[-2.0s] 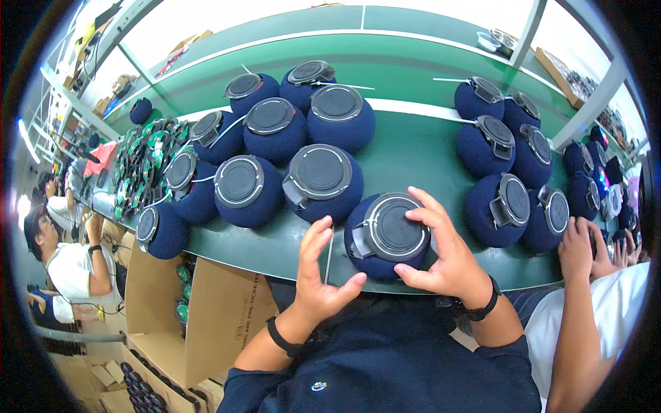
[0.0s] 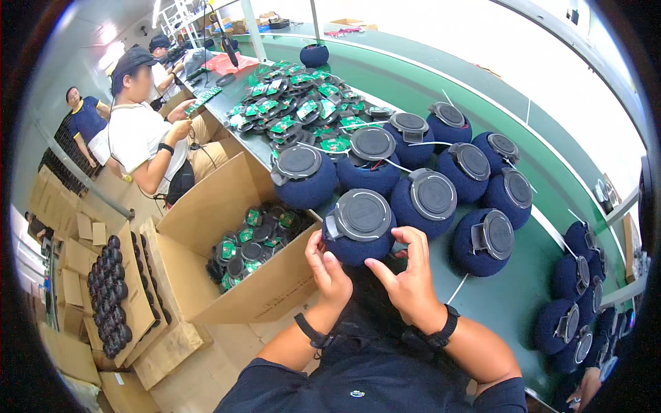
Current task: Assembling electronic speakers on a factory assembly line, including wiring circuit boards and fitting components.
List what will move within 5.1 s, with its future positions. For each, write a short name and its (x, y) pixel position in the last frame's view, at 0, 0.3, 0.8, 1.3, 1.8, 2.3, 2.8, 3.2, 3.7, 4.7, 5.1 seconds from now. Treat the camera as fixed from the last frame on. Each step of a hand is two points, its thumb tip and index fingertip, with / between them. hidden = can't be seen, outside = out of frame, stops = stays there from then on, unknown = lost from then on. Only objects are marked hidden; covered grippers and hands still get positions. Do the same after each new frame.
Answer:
left hand: (329, 254)/(320, 233) (328, 251)/(319, 231) (342, 255)/(325, 236) (273, 190)/(261, 180) (267, 200)/(259, 188) (267, 241)/(282, 242) (363, 283)/(364, 288) (290, 260)/(283, 240) (301, 224)/(268, 196) (277, 233)/(260, 211) (287, 213)/(263, 197)
right hand: (370, 263)/(392, 235) (372, 264)/(386, 248) (407, 303)/(409, 297) (448, 314)/(448, 306) (439, 329)/(436, 319) (552, 218)/(550, 205) (509, 152)/(512, 144) (504, 157)/(507, 150) (500, 165)/(507, 152) (509, 151)/(511, 150) (508, 155)/(509, 155)

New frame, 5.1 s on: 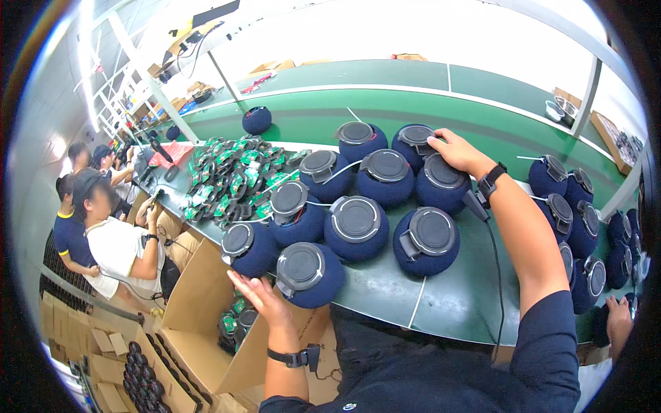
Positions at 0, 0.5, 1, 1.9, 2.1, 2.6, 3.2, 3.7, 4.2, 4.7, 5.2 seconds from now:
left hand: (247, 282)/(229, 274) (255, 274)/(229, 269) (270, 285)/(249, 276) (367, 311)/(363, 299) (363, 310)/(358, 299) (356, 316)/(351, 303) (375, 351)/(369, 322) (370, 347)/(363, 324) (363, 352)/(361, 326) (373, 343)/(362, 321) (370, 334)/(359, 313)
right hand: (429, 138)/(435, 135) (429, 146)/(435, 139) (455, 151)/(460, 135) (391, 380)/(380, 370) (395, 377)/(381, 371) (394, 379)/(380, 373) (393, 381)/(379, 370) (397, 377)/(382, 368) (398, 377)/(382, 366) (395, 378)/(380, 366) (392, 378)/(377, 367)

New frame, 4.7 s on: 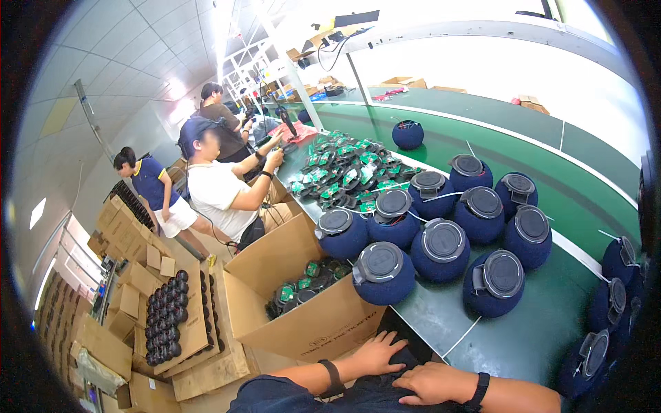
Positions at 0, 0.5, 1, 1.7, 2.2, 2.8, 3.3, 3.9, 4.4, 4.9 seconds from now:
left hand: (402, 366)/(404, 342) (404, 356)/(406, 334) (379, 345)/(380, 350) (389, 361)/(383, 369) (409, 348)/(401, 355) (369, 340)/(373, 352) (388, 340)/(388, 318) (421, 336)/(422, 322) (415, 345)/(422, 337) (454, 376)/(465, 367)
right hand: (401, 402)/(396, 386) (398, 402)/(392, 386) (425, 387)/(429, 371) (485, 387)/(504, 369) (486, 379)/(506, 358) (496, 372)/(517, 351) (501, 376)/(520, 354) (509, 378)/(524, 358) (500, 378)/(523, 350) (517, 323)/(532, 303)

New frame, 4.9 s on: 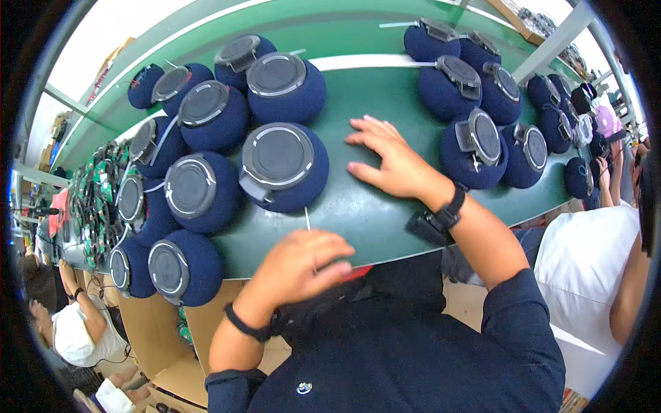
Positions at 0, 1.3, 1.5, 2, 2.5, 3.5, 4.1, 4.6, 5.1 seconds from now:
left hand: (348, 276)/(347, 259) (397, 234)/(372, 213) (417, 224)/(395, 203) (423, 204)/(408, 205) (425, 192)/(410, 201) (142, 308)/(134, 305) (137, 293)/(133, 284) (151, 342)/(122, 337) (337, 278)/(326, 238)
right hand: (354, 171)/(352, 141) (355, 174)/(345, 168) (362, 170)/(351, 165) (381, 158)/(368, 161) (391, 137)/(373, 151) (392, 127)/(402, 156) (372, 139)/(371, 152) (359, 156)/(347, 140) (413, 213)/(415, 173)

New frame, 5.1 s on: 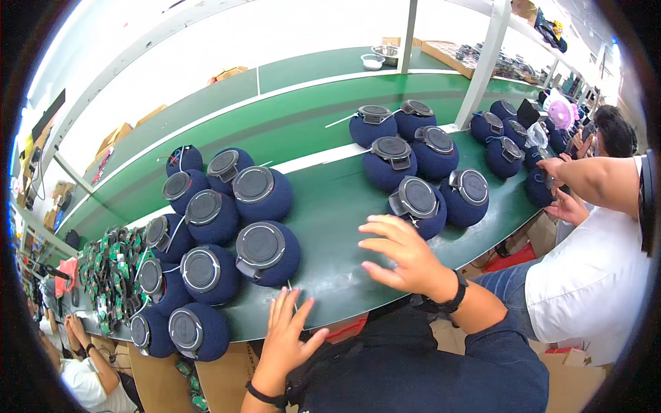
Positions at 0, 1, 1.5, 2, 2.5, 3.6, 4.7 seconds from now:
open navy speaker shell with wires: (184, 161) (184, 161) (184, 161) (184, 161) (184, 161) (207, 151) (344, 239)
left hand: (324, 333)/(309, 303) (333, 325)/(322, 294) (332, 325)/(320, 293) (341, 319)/(327, 289) outside/(228, 394) (200, 171)/(196, 156) (318, 287)/(318, 256)
right hand: (366, 270)/(360, 241) (422, 213)/(424, 181) (419, 227)/(417, 194) (356, 184)/(352, 147) (319, 250)/(322, 244) (317, 266)/(317, 265) (370, 207)/(349, 189)

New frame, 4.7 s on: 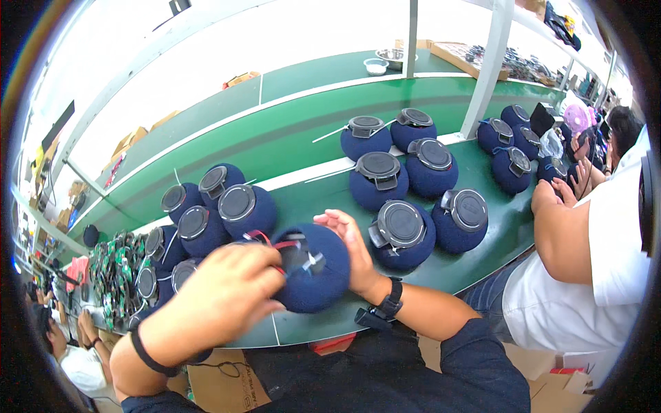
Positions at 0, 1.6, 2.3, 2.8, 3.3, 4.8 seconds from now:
open navy speaker shell with wires: (308, 267) (332, 274) (322, 286) (320, 286) (316, 290) (294, 302)
black round cap with green circuit board: hidden hidden (126, 272) (94, 263) hidden (291, 340)
left hand: (278, 312)/(276, 284) (101, 268)/(98, 267) (127, 285)/(121, 277) (84, 257)/(82, 253) unknown
right hand: (347, 231)/(329, 210) (344, 295)/(359, 246) (342, 301)/(348, 257) (341, 301)/(343, 262) (333, 327)/(333, 280) (312, 357)/(313, 315)

